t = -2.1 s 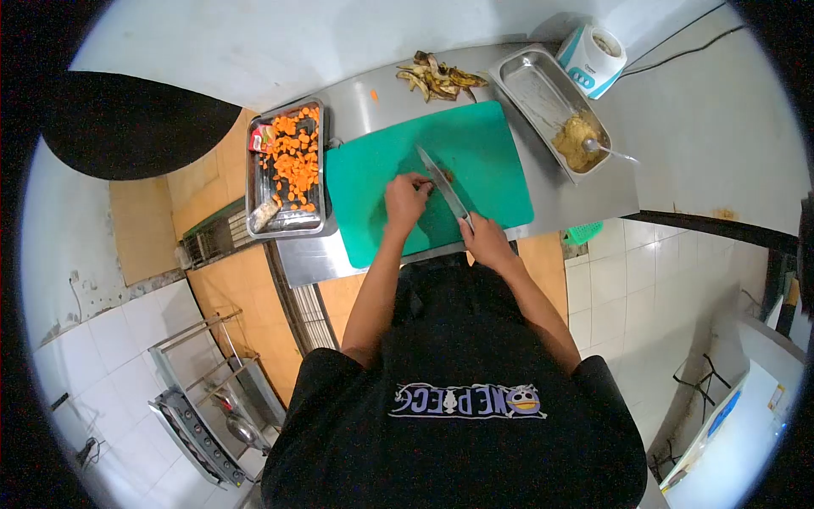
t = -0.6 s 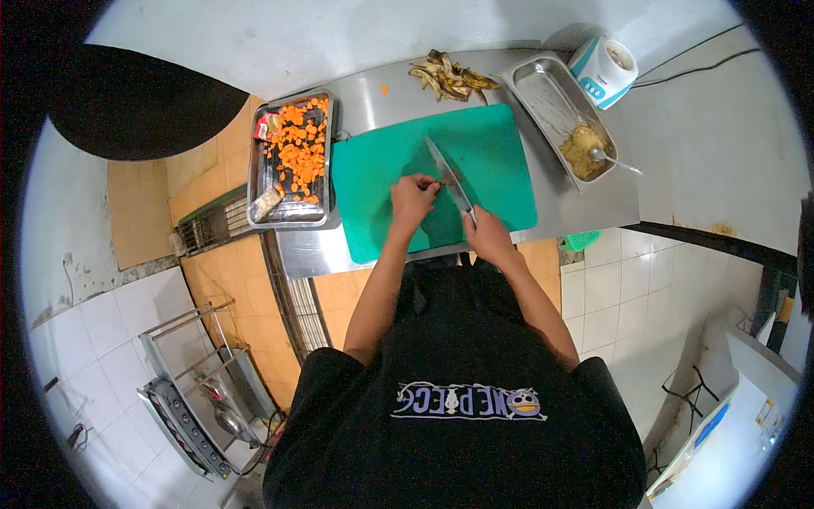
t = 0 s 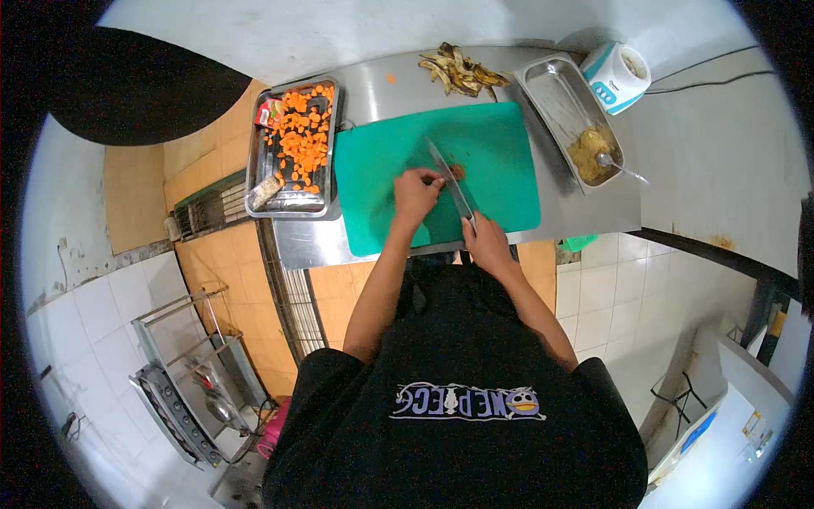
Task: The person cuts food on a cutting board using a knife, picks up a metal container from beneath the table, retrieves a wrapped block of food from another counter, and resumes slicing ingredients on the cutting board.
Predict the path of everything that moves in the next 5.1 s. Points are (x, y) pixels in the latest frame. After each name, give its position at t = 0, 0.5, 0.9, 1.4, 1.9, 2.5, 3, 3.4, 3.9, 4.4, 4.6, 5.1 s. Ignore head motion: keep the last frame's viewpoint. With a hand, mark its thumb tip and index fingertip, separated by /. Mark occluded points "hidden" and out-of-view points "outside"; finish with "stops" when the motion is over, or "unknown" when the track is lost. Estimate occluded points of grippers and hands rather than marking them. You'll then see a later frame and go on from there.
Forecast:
right hand: (463, 220)/(473, 222) (467, 222)/(470, 204) (470, 223)/(465, 193) (472, 223)/(468, 191) (472, 218)/(468, 184) (471, 227)/(466, 192) (470, 227)/(468, 192) (471, 223)/(468, 187) (467, 222)/(465, 186) (465, 221)/(463, 187) (466, 221)/(465, 187) (465, 225)/(460, 192)

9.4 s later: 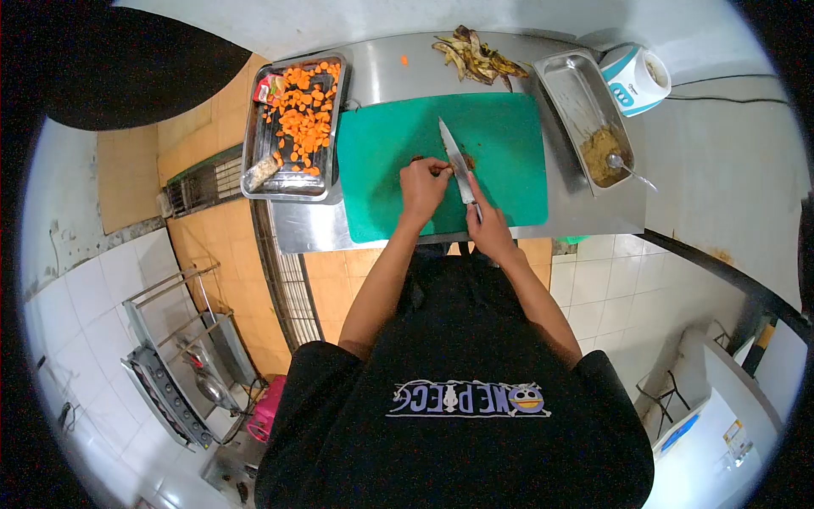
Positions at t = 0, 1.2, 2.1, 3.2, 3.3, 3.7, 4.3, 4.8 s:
chef's knife: (463, 176) (465, 174) (481, 179) (465, 173) (463, 174) stops
right hand: (471, 207)/(473, 172) (473, 199)/(471, 163) (485, 206)/(490, 172) (471, 209)/(471, 172) (469, 212)/(467, 173) stops

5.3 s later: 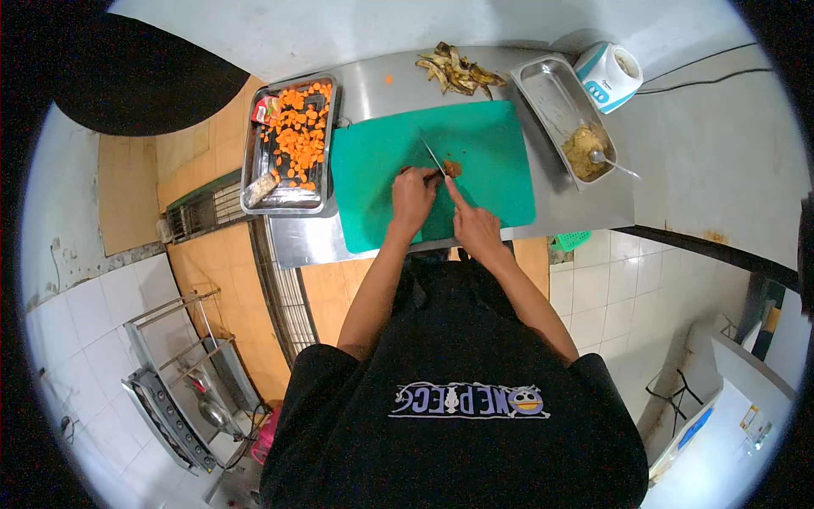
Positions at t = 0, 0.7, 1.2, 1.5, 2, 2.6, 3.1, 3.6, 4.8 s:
chef's knife: (446, 178) (447, 178) (449, 176) (448, 178) (440, 179) (449, 175) (449, 177) (453, 189) (466, 181)
left hand: (435, 178)/(434, 173) (437, 178)/(435, 172) (436, 177)/(436, 170) (436, 180)/(436, 174) (432, 179)/(433, 171) (437, 177)/(433, 170) (438, 179)/(435, 171) (437, 177)/(433, 169) (479, 203)/(477, 171)
right hand: (456, 211)/(449, 177) (458, 209)/(450, 174) (458, 212)/(454, 176) (456, 212)/(450, 176) (452, 216)/(443, 178) (458, 208)/(453, 172) (457, 209)/(452, 175) (457, 217)/(462, 181) (484, 218)/(476, 192)

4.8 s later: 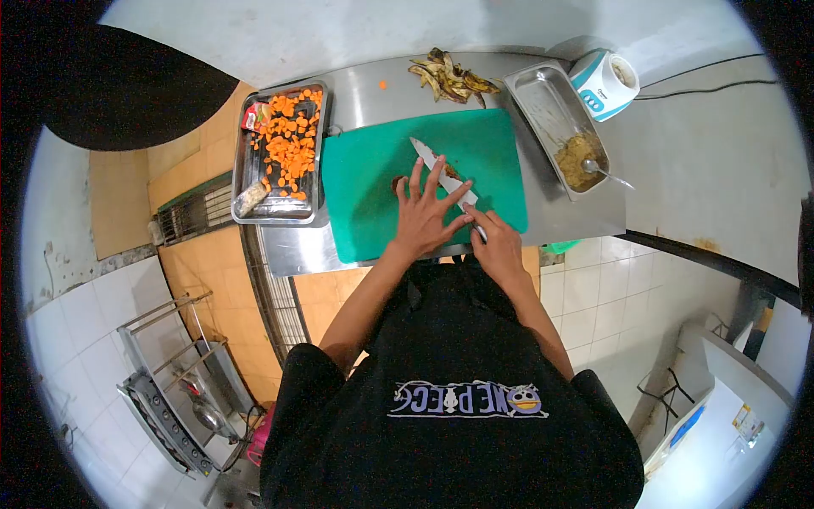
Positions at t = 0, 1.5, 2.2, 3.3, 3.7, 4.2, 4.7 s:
chef's knife: (458, 193) (475, 197) (485, 213) (474, 226) (471, 223) (468, 222) (478, 218)
left hand: (471, 217)/(469, 185) (462, 204)/(463, 171) (456, 196)/(457, 164) (377, 178)/(443, 161) (375, 186)/(438, 164) (373, 192)/(437, 170) (347, 187)/(405, 160)
right hand: (476, 231)/(467, 205) (493, 236)/(485, 213) (503, 250)/(496, 227) (490, 263)/(489, 240) (486, 259)/(485, 234) (483, 260)/(480, 240) (488, 252)/(486, 232)

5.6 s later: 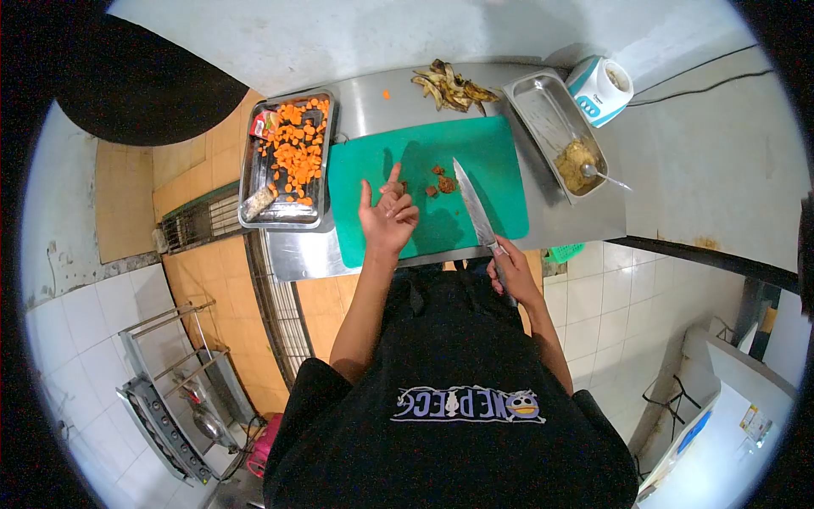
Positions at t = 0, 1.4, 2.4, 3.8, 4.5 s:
chef's knife: (482, 225) (478, 182) (491, 197) stops
left hand: (362, 179)/(398, 164) (410, 214)/(420, 202) (425, 262)/(423, 236) (429, 235)/(407, 220) (415, 243)/(395, 229)
right hand: (495, 249)/(488, 236) (481, 222)/(494, 190) (451, 341)/(446, 328) (445, 217)/(462, 206) (455, 222)/(449, 216)

